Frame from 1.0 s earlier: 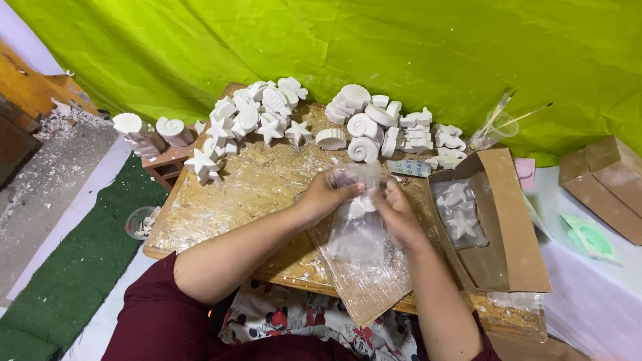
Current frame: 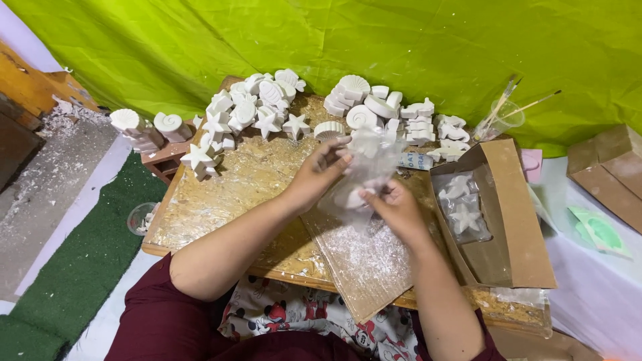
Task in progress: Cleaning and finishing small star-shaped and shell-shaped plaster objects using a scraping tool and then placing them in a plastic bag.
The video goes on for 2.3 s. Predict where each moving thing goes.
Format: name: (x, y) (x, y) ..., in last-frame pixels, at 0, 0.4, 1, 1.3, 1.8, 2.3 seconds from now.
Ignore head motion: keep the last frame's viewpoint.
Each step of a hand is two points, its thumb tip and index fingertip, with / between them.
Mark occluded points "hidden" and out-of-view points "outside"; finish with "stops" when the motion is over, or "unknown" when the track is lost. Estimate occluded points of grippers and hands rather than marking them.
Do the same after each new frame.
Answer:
clear plastic bag with white plaster pieces: (365, 172) (394, 165) (389, 161) (389, 161) (384, 165) (385, 170)
left hand: (350, 160)/(350, 140) (357, 186)/(357, 171) (351, 161)/(361, 165) (359, 165)/(363, 165) (358, 178)/(348, 163) (358, 180)/(344, 157)
right hand: (361, 196)/(365, 188) (388, 182)/(396, 179) (395, 180)/(398, 176) (406, 174)/(401, 174) (416, 169)/(405, 171) (430, 167)/(433, 158)

